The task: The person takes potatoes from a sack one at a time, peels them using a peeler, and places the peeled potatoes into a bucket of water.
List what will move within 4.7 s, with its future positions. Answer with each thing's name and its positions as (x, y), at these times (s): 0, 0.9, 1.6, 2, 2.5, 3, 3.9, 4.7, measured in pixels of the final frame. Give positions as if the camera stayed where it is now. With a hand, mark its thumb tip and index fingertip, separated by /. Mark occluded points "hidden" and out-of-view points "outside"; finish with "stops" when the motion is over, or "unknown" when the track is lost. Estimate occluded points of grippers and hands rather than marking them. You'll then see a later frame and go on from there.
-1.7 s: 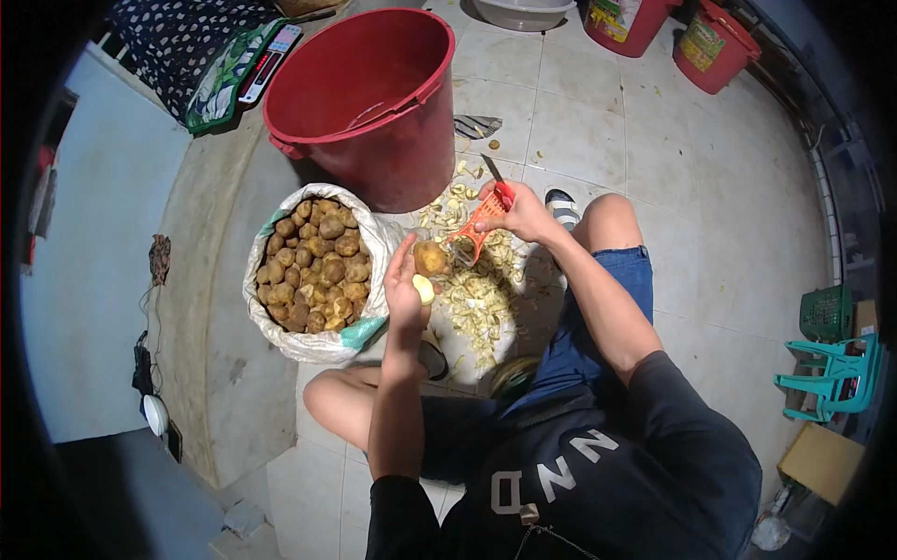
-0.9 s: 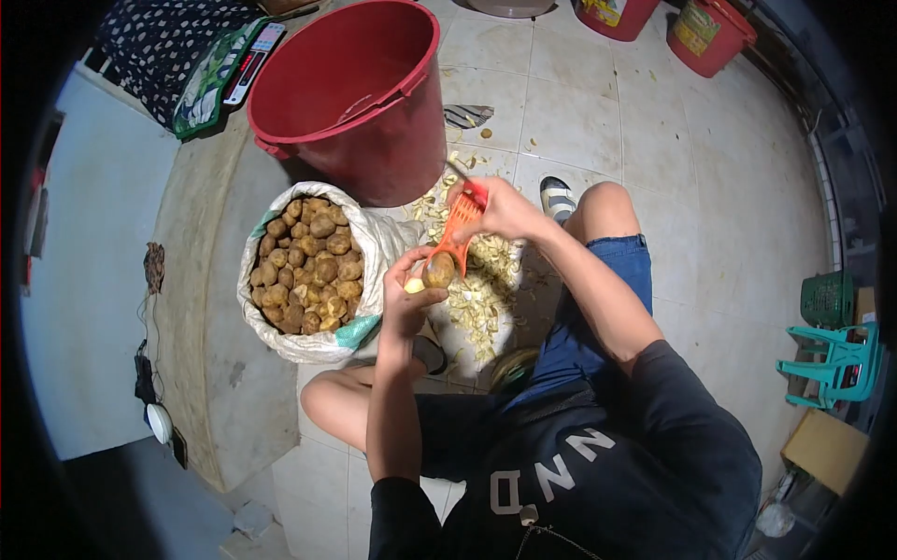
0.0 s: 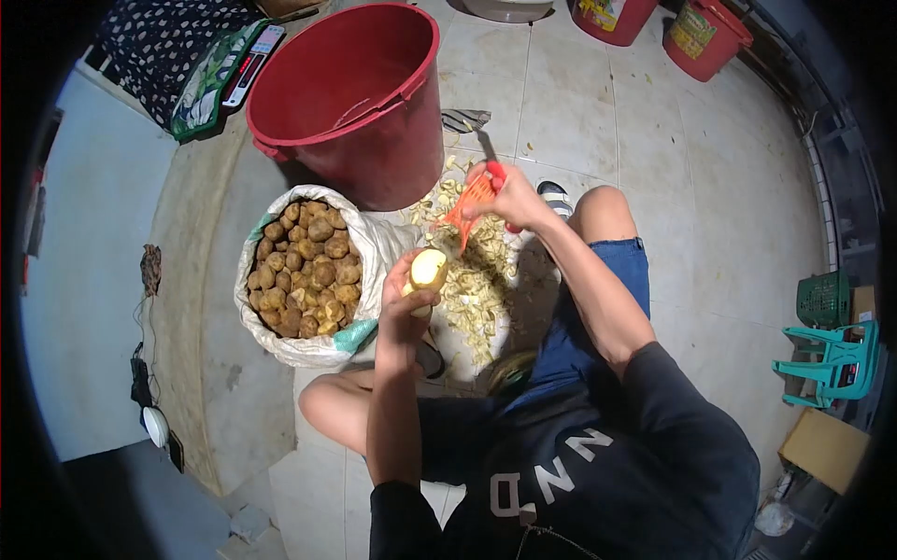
orange Y-shaped peeler: (469, 204) (456, 238) (461, 227) (473, 203) (466, 204) (464, 208) (456, 240) (457, 229)
red-handled knife: (495, 167) (474, 188) (483, 178) (503, 163) (497, 163) (495, 164) (484, 188) (490, 178)
small peeled potato: (408, 291) (410, 290) (409, 289) (412, 309) (420, 309) (425, 308) (413, 293) (424, 308)
left hand: (433, 296)/(427, 253) (438, 295)/(427, 251) (430, 289)/(427, 250) (412, 292)/(422, 246) (423, 291)/(425, 244) (428, 282)/(427, 244) (436, 279)/(426, 248) (403, 282)/(426, 247)
right hand: (458, 221)/(465, 193) (456, 237)/(457, 205) (460, 230)/(462, 198) (467, 213)/(472, 185) (460, 212)/(469, 181) (462, 218)/(469, 188) (451, 242)/(457, 206) (454, 237)/(456, 200)

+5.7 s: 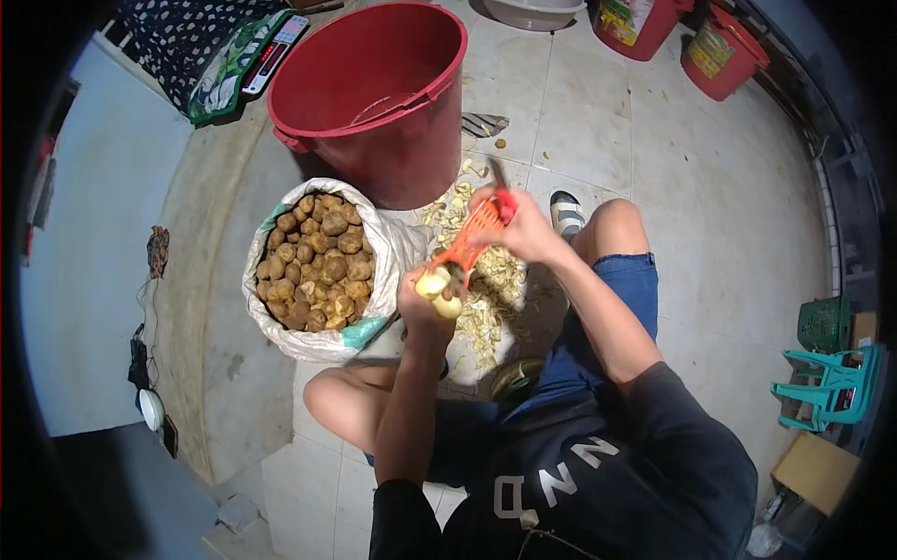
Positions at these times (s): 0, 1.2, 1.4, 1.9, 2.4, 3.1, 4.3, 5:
orange Y-shaped peeler: (471, 238) (477, 220) (472, 236) (478, 217) (486, 212) (483, 207) (521, 201) (495, 212)
red-handled knife: (503, 195) (513, 181) (505, 194) (513, 177) (528, 175) (523, 167) (552, 167) (507, 183)
small peeled potato: (448, 305) (444, 289) (441, 289) (434, 288) (426, 287) hidden hidden hidden
small oval potato: (433, 281) (438, 265) (442, 269) (441, 273) (408, 265) (432, 265) (330, 103) hidden
left hand: (418, 270)/(434, 270) (415, 254)/(436, 255) (417, 253)/(440, 255) (411, 258)/(436, 260) (389, 256)/(407, 251) (395, 254)/(424, 251) (338, 180)/(342, 177) (282, 238)/(273, 212)
right hand: (469, 235)/(475, 205) (475, 223)/(483, 198) (471, 230)/(479, 201) (475, 219)/(483, 192) (483, 207)/(493, 182) (479, 204)/(486, 179) (521, 195)/(531, 174) (499, 202)/(508, 180)

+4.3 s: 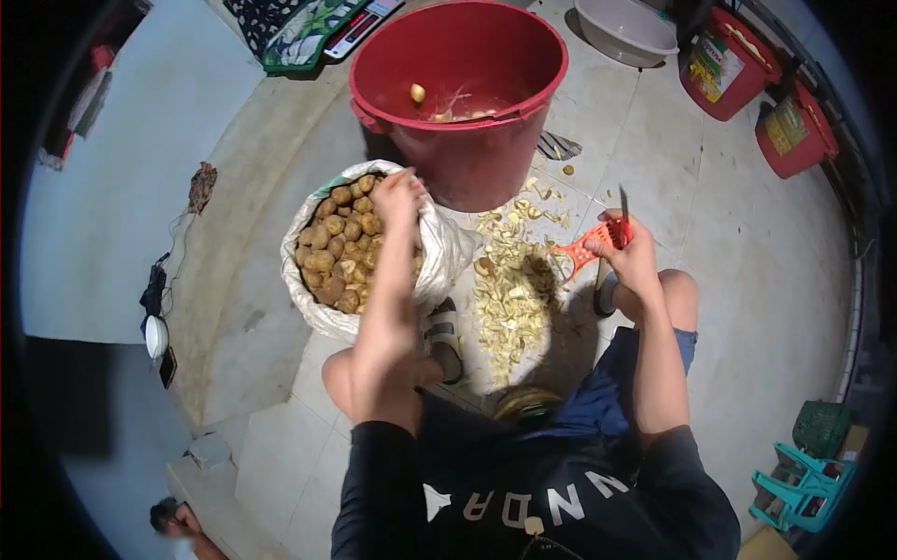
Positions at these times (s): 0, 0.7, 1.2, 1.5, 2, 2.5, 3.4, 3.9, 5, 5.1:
orange Y-shaped peeler: (587, 248) (558, 250) (558, 254) (550, 258) (549, 270) (546, 254) (534, 271) (532, 270) (557, 256) (548, 262)
red-handled knife: (625, 223) (577, 223) (575, 224) (563, 228) (579, 240) (588, 230) (575, 239) (579, 242) (601, 223) (592, 225)
larger round potato: hidden hidden hidden (344, 189) (489, 259) (482, 293) (487, 296) (484, 296) (485, 283) (493, 288)
left hand: (409, 172)/(413, 170) (334, 209)/(330, 181) (330, 207)/(327, 194) (342, 194)/(331, 182) (467, 253)/(491, 242) (468, 279)/(479, 274) (465, 274)/(477, 271) (469, 281)/(484, 276) (499, 300)/(492, 255) (503, 308)/(496, 261)
right hand: (589, 242)/(603, 223) (564, 241)/(578, 221) (564, 248)/(574, 223) (552, 251)/(565, 231) (556, 264)/(576, 243) (546, 253)/(562, 228) (529, 272)/(543, 243) (529, 275)/(545, 247) (555, 257)/(566, 228) (548, 263)/(557, 230)

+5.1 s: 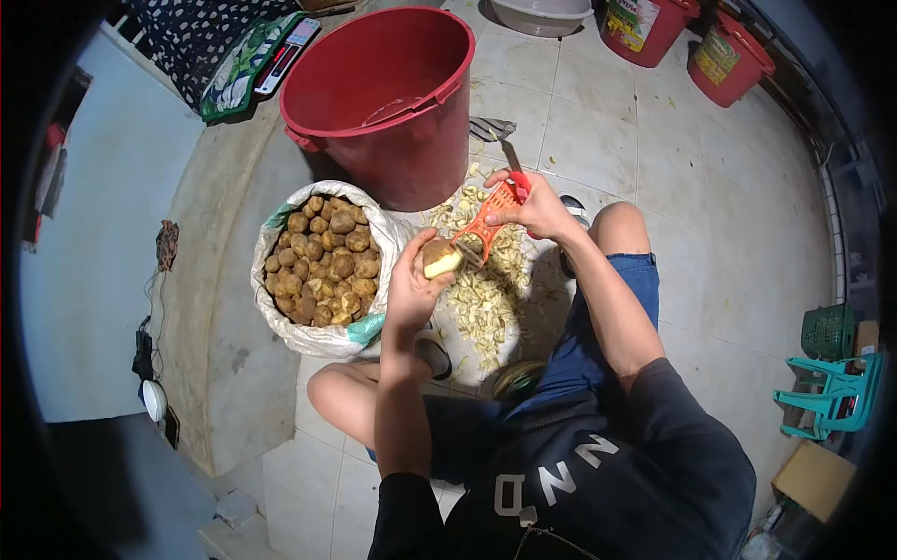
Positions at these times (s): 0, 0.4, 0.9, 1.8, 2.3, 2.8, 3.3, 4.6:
orange Y-shaped peeler: (486, 221) (489, 228) (499, 210) (501, 198) (502, 197) (498, 203) (484, 240) (492, 216)
red-handled knife: (519, 176) (517, 178) (534, 169) (538, 167) (541, 166) (536, 172) (511, 188) (526, 175)
larger round potato: (442, 259) (458, 266) (452, 263) (453, 259) (453, 258) (447, 252) (455, 270) (456, 259)
left hand: (455, 275)/(438, 233) (466, 285)/(451, 243) (455, 284)/(448, 244) (456, 273)/(454, 240) (449, 269)/(453, 238) (437, 260)/(437, 230) (462, 286)/(460, 247) (460, 270)/(453, 235)
right hand: (486, 221)/(487, 190) (489, 228)/(488, 196) (495, 212)/(498, 184) (492, 207)/(502, 183) (495, 207)/(504, 179) (494, 205)/(506, 178) (484, 243)/(485, 213) (486, 226)/(492, 196)

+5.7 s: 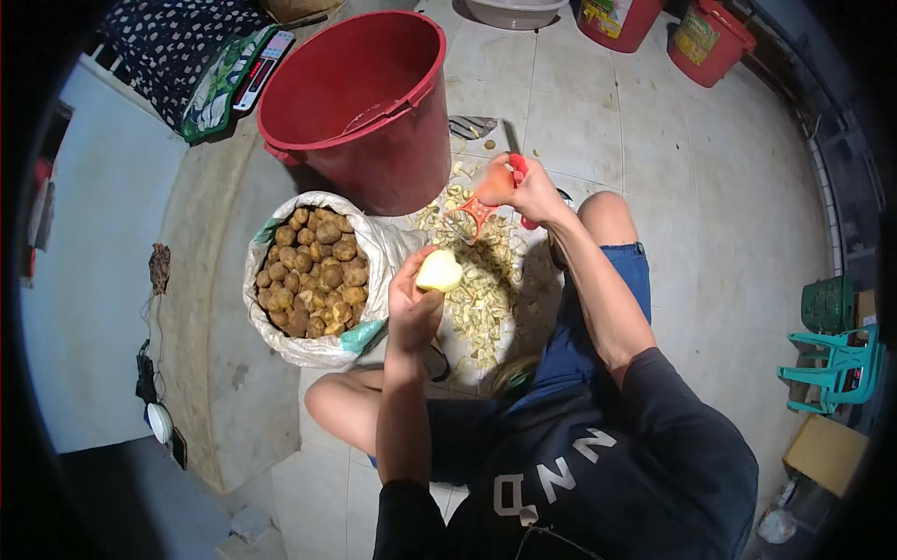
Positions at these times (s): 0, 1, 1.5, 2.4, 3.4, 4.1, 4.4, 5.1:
orange Y-shaped peeler: (482, 203) (468, 227) (478, 209) (480, 199) (449, 285) (467, 256) (471, 254) (465, 213)
red-handled knife: (517, 160) (500, 181) (509, 167) (527, 164) (436, 273) (456, 228) (455, 227) (501, 176)
larger round potato: (439, 272) (417, 256) (436, 271) (420, 249) (408, 264) (413, 267) (415, 265) (425, 269)
left hand: (445, 286)/(436, 248) (427, 268)/(413, 237) (437, 291)/(431, 256) (412, 263)/(423, 233) (421, 278)/(395, 247) (431, 278)/(403, 246) (432, 279)/(404, 250) (421, 288)/(421, 249)
right hand: (481, 202)/(488, 178) (464, 226)/(469, 199) (474, 210)/(481, 183) (481, 196)/(492, 171) (456, 263)/(437, 254) (470, 238)/(463, 222) (469, 233)/(464, 220) (461, 225)/(467, 197)

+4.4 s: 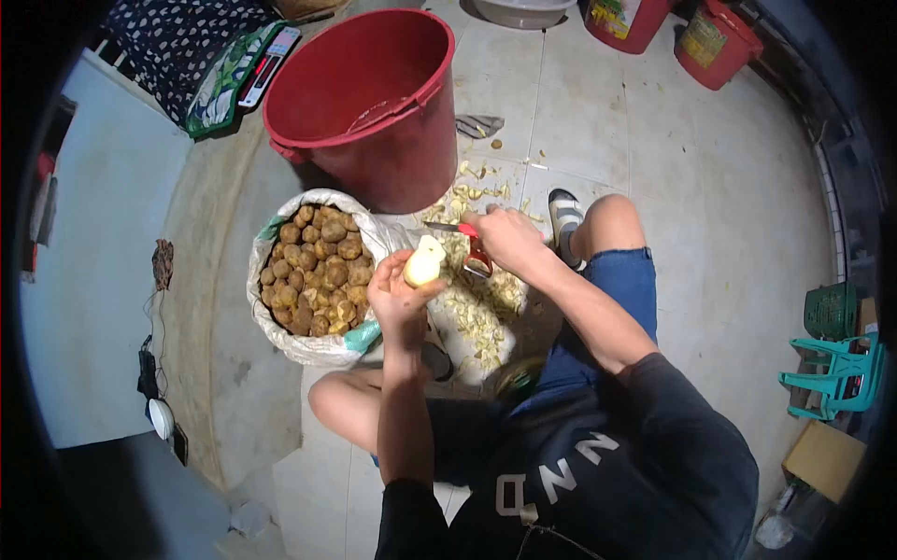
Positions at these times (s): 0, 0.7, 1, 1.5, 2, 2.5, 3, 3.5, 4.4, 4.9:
orange Y-shaped peeler: (478, 256) (474, 215) (487, 208) (489, 209) (499, 221) (496, 205) (494, 224) (490, 229) (483, 219) (455, 245)
red-handled knife: (462, 228) (510, 178) (527, 169) (521, 167) (531, 177) (512, 164) (497, 188) (491, 191) (515, 182) (481, 203)
larger round potato: (422, 267) (432, 271) (439, 273) (450, 260) (296, 284) (319, 259) (324, 258) (347, 254) (431, 240) (431, 269)
left hand: (439, 281)/(411, 251) (428, 290)/(428, 250) (440, 294)/(434, 253) (468, 298)/(429, 247) (326, 266)/(327, 257) (322, 267)/(303, 259) (319, 266)/(316, 267) (323, 258)/(318, 266) (412, 234)/(420, 229) (407, 254)/(422, 255)
right hand: (477, 234)/(472, 222) (469, 228)/(476, 199) (485, 209)/(492, 183) (486, 211)/(488, 184) (499, 215)/(502, 190) (495, 197)/(497, 171) (497, 215)/(499, 192) (491, 220)/(496, 197) (481, 220)/(490, 199) (455, 246)/(463, 217)

